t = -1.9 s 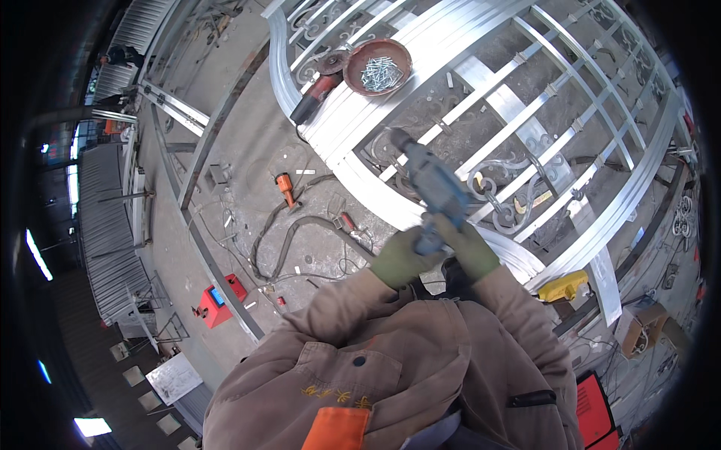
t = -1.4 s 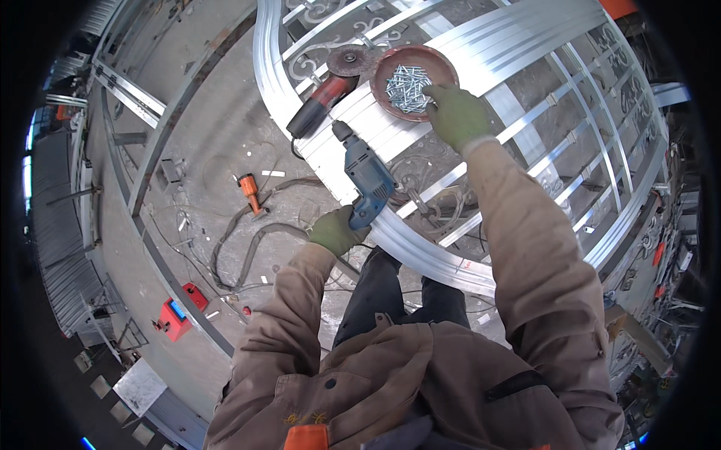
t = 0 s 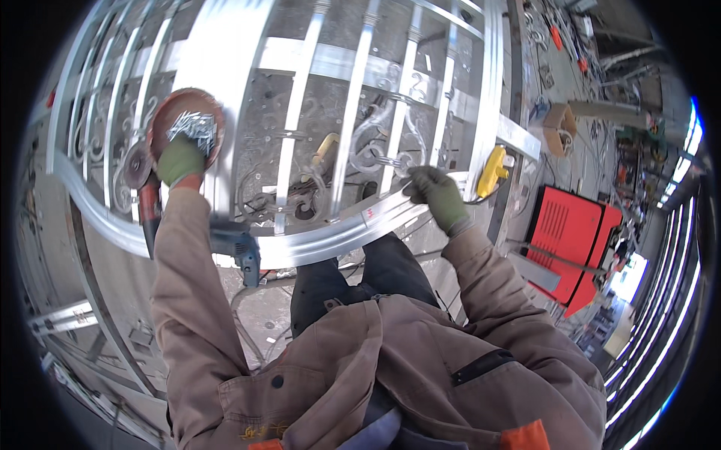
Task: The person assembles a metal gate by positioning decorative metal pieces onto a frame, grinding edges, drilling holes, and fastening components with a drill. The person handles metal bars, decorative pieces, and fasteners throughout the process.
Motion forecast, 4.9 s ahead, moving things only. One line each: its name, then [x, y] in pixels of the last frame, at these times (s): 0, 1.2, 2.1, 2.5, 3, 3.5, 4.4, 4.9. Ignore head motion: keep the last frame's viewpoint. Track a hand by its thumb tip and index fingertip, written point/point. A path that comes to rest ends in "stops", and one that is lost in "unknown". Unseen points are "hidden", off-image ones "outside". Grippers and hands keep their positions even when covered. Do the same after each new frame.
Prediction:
narrow silver decorative scroll piece: hidden [446, 136] [448, 132] [451, 130] [449, 130] [451, 128] [447, 121] [446, 124]
left hand: [187, 141]/[186, 144] [426, 163]/[421, 164] [441, 171]/[436, 172] [441, 170]/[439, 170] [443, 170]/[439, 169] [446, 169]/[442, 169] [447, 167]/[442, 166] [418, 166]/[419, 162]
right hand: [412, 174]/[407, 171] [452, 90]/[450, 92] [451, 88]/[449, 90] [448, 88]/[449, 90] [448, 94]/[446, 98] [448, 87]/[449, 91] [441, 129]/[454, 120] [441, 130]/[454, 121]

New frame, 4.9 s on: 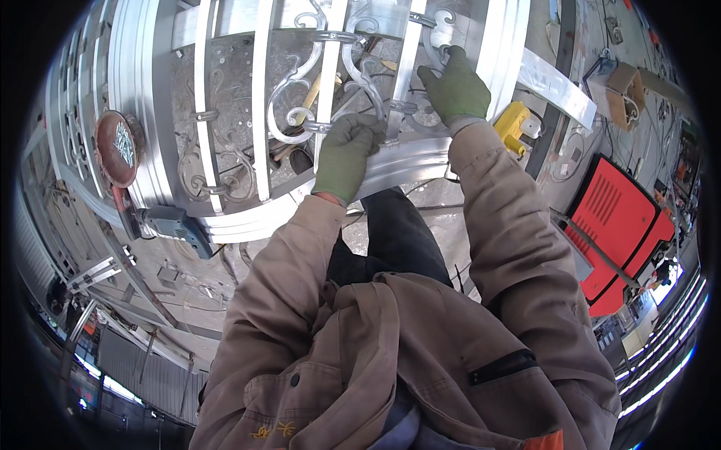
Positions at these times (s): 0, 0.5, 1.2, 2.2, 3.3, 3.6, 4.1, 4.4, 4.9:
narrow silver decorative scroll piece: [434, 62] [433, 61] [434, 60] [431, 62] [445, 84] [447, 85] [449, 87] [451, 84] [444, 72]
left hand: [370, 129]/[376, 121] [380, 108]/[382, 100] [385, 113]/[383, 99] [390, 98]/[384, 95] [390, 94]/[384, 92] [393, 95]/[386, 93] [394, 99]/[390, 93] [393, 117]/[396, 112] [389, 111]/[386, 105]
right hand: [422, 70]/[450, 56] [421, 68]/[450, 55] [419, 68]/[448, 56] [419, 65]/[450, 50] [410, 118]/[419, 106] stops

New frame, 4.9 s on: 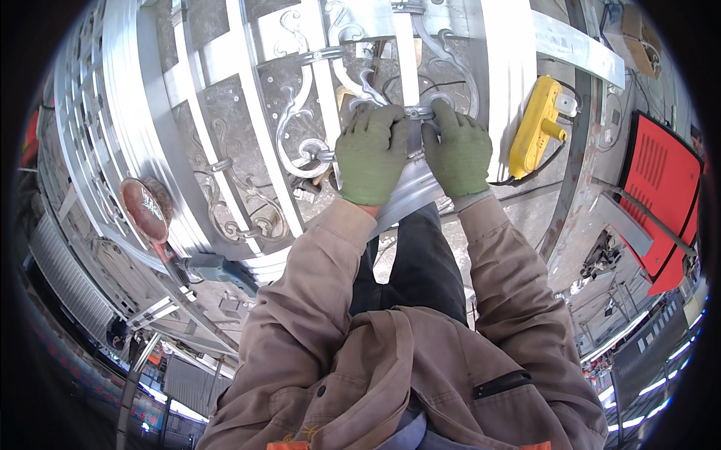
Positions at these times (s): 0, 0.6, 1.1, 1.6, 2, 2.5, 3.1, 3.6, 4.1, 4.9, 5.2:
blue corded electric drill: [215, 268] [215, 268] [215, 268] [215, 268] [215, 268] [215, 268] [207, 278] [211, 269] [456, 259] [487, 173] [457, 163]
narrow silver decorative scroll piece: [449, 62] [449, 60] [451, 63] [452, 62] [450, 60] [451, 64] [436, 54] stops
small silver screws: hidden [397, 141] hidden hidden hidden hidden hidden hidden [364, 265] [415, 112] [416, 110]
left hand: [403, 122]/[399, 116] [388, 123]/[383, 122] [402, 97]/[388, 92] [397, 97]/[389, 87] [386, 111]/[385, 98] [390, 131]/[391, 115] [248, 258]/[229, 264] [257, 271]/[250, 277] [393, 274]/[387, 250] [403, 119]/[414, 101] [405, 117]/[415, 101]
right hand: [429, 125]/[436, 111] [429, 127]/[439, 118] [426, 118]/[439, 116] [409, 111]/[409, 101] [406, 101]/[412, 99] [439, 120]/[436, 117] [323, 436]/[317, 423] [272, 314]/[278, 269] [442, 277]/[452, 247] [493, 218]/[499, 202] [481, 209]/[500, 178]

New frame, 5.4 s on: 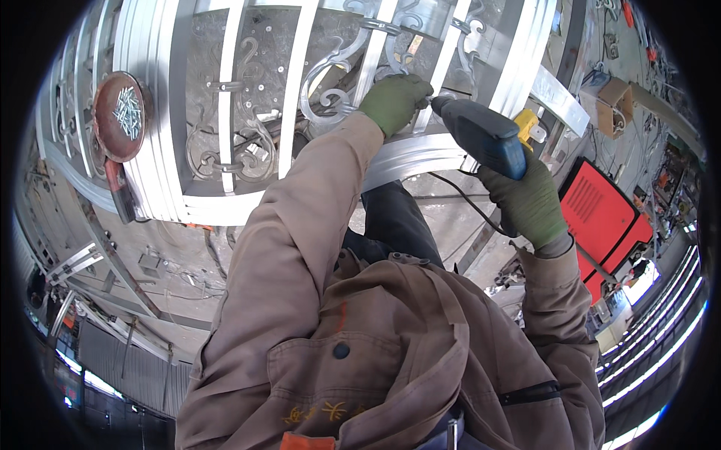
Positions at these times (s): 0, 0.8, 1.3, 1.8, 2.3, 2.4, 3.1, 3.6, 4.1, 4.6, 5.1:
blue corded electric drill: [481, 134] [472, 128] [567, 117] [558, 78] [551, 80] [550, 78] [549, 83] [548, 86] [597, 144] [518, 138] [508, 122]
left hand: [421, 99]/[427, 92] [423, 102]/[426, 97] [424, 105]/[422, 95] [421, 101]/[419, 93] [425, 100]/[421, 89] [426, 101]/[423, 88] [423, 104]/[419, 89] [424, 108]/[420, 87] [453, 152]/[443, 139] [463, 110]/[470, 123] [456, 105]/[462, 111]
right hand: [481, 170]/[495, 160] [482, 171]/[497, 162] [569, 142]/[540, 124] [560, 89]/[544, 63] [534, 68]/[527, 66] [529, 66]/[521, 64] [519, 69]/[503, 73] [516, 68]/[502, 73] [581, 163]/[564, 148] [527, 176]/[521, 164] [527, 156]/[520, 145]

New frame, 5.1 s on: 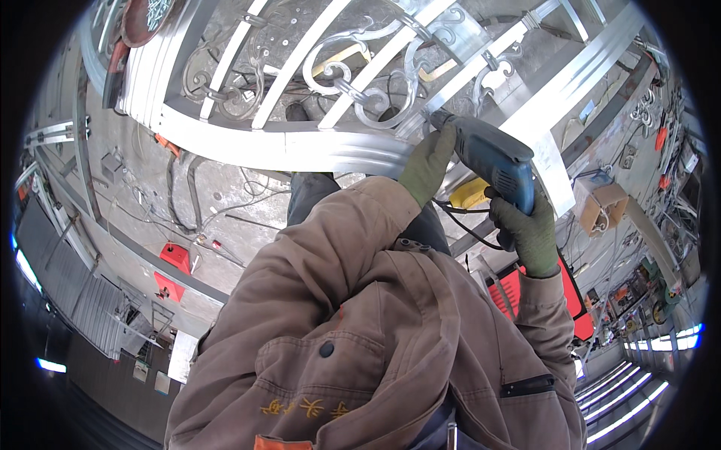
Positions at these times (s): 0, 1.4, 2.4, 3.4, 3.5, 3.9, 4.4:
blue corded electric drill: [491, 155] [471, 151] [513, 174] [435, 323] [408, 318] [398, 263] [426, 199]
small silver screws: hidden hidden [373, 123] [317, 159] [304, 184] [324, 184] hidden
left hand: [449, 126]/[453, 137] [515, 143]/[499, 135] [386, 112]/[386, 110] [334, 163]/[333, 154] [323, 191]/[323, 182] [336, 188]/[333, 179] [399, 65]/[396, 69]
right hand: [497, 201]/[495, 189] [486, 190]/[495, 173] [510, 227]/[510, 215] [420, 338]/[416, 319] [390, 321]/[388, 310] [377, 248]/[375, 246] [414, 189]/[410, 183]

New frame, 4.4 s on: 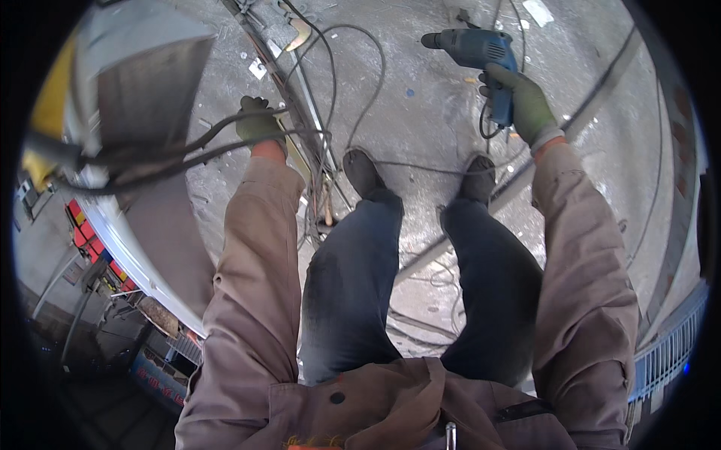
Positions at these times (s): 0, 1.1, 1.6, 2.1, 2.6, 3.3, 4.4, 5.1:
blue corded electric drill: [479, 51] [456, 32] stops
narrow silver decorative scroll piece: [276, 22] [276, 22] [276, 22] [276, 22] [274, 14] [303, 36] [312, 256] [356, 369]
yellow power strip: [47, 112] [47, 112] [47, 112] [47, 112] [47, 112] outside outside hidden
left hand: [247, 97]/[259, 96] [326, 15]/[319, 14] [278, 16]/[283, 20] [371, 56]/[377, 70] [304, 23]/[285, 33] [288, 44]/[296, 49] [334, 255]/[324, 246] [341, 380]/[379, 370]
right hand: [492, 68]/[486, 72] [475, 44]/[483, 45] [457, 22]/[456, 17] [404, 68]/[401, 57] [431, 39]/[438, 37] [454, 48]/[449, 59] [499, 340]/[494, 328] [331, 286]/[329, 290]

